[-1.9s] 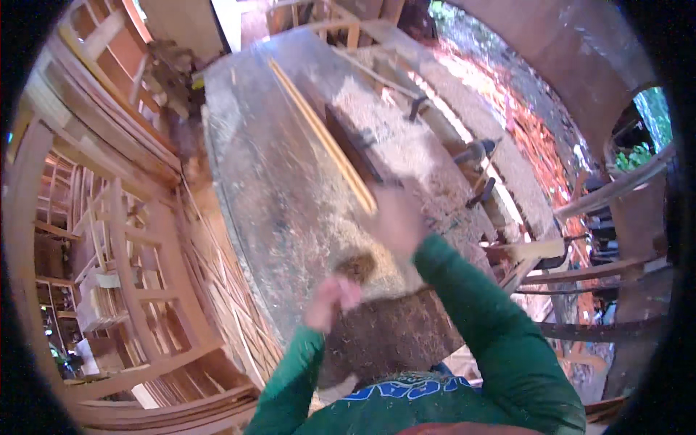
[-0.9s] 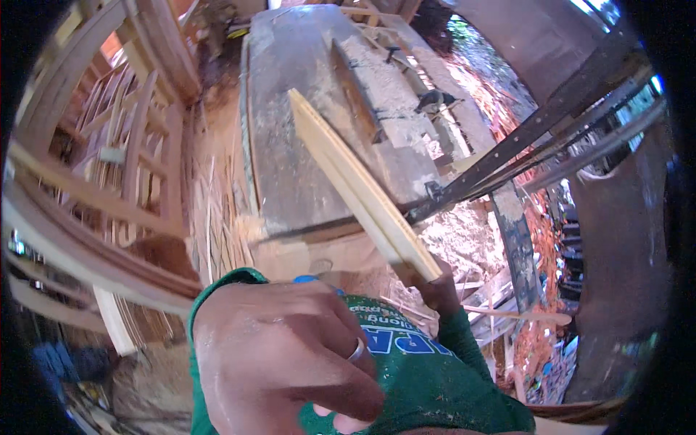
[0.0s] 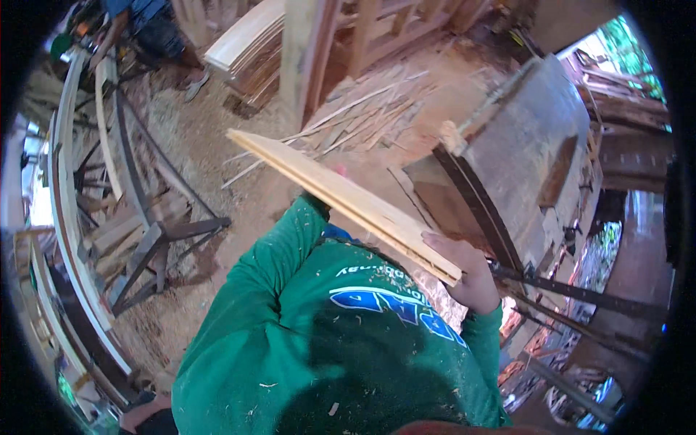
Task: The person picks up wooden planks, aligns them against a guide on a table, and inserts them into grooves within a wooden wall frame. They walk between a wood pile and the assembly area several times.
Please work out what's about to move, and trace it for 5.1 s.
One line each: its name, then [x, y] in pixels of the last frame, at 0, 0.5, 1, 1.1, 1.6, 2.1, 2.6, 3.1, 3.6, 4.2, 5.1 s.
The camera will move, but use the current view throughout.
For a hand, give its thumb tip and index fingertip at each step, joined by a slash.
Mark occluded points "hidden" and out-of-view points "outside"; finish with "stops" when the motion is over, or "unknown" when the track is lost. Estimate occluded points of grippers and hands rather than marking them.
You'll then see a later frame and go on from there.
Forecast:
yellowish grooved wooden plank: [346, 202] [204, 106] [202, 36] [203, 20] [221, 1] outside [247, 15] [258, 23] [256, 17] [255, 18] hidden
left hand: [312, 160]/[334, 162] [220, 112]/[232, 102] [187, 64]/[206, 59] [187, 48]/[201, 46] [223, 74]/[224, 73] [200, 75]/[204, 75] [216, 82]/[217, 98] [231, 78]/[236, 86] [233, 70]/[233, 78] [294, 113]/[298, 111] [414, 235]/[417, 229]
right hand: [431, 271]/[429, 244] [353, 191]/[340, 158] [333, 133]/[340, 127] [329, 117]/[339, 113] [261, 59]/[271, 72] [239, 75]/[242, 87] [299, 131]/[302, 140] [286, 134]/[288, 139] [288, 128]/[293, 135] [312, 220]/[314, 223] [289, 264]/[285, 261]

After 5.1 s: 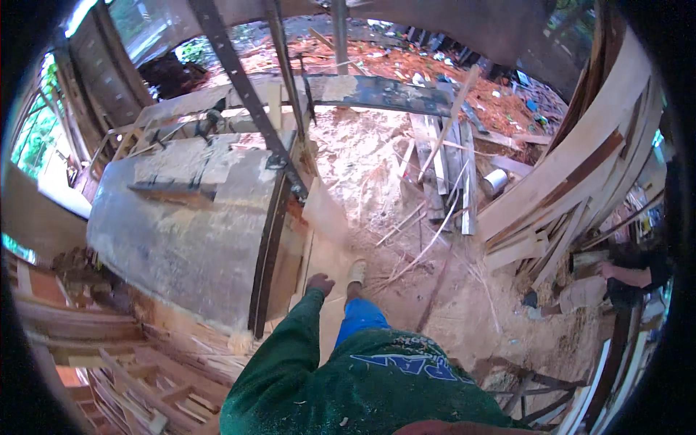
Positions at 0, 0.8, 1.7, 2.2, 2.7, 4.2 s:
long pinkish wooden plank: [324, 245] [331, 240] [344, 271] [297, 248] [284, 221] [239, 224]
left hand: [333, 280]/[325, 278] [336, 235]/[328, 235] [249, 291]/[232, 276] [200, 239]/[199, 233] [212, 211]/[213, 211] [177, 208]/[194, 203]
right hand: [436, 352]/[436, 351] [456, 380]/[452, 382] [449, 240]/[441, 232] [399, 233]/[389, 223] [355, 228]/[352, 221] [293, 216]/[283, 208]

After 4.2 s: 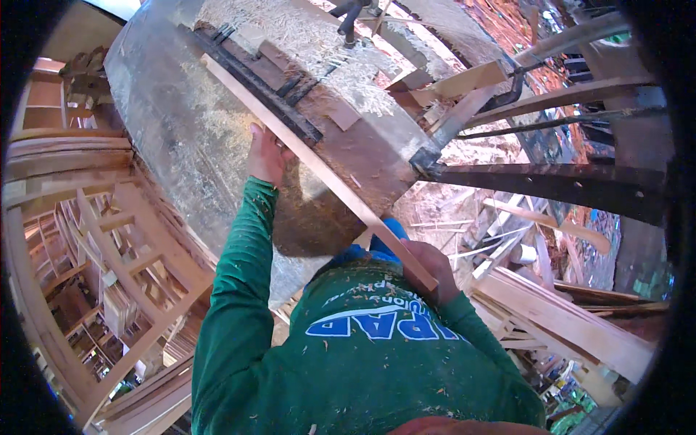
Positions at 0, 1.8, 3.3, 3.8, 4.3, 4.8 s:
long pinkish wooden plank: [321, 172] [279, 134] [276, 94] [260, 75] [245, 63] [238, 64]
left hand: [250, 125]/[277, 116] [224, 95]/[243, 86] [260, 104]/[285, 110] [241, 82]/[262, 90] [228, 69]/[247, 77] [235, 74]/[255, 90]
right hand: [406, 267]/[403, 246] [368, 211]/[367, 202] [320, 159]/[320, 137] [299, 133]/[303, 119] [268, 109]/[273, 99] [249, 92]/[248, 85]

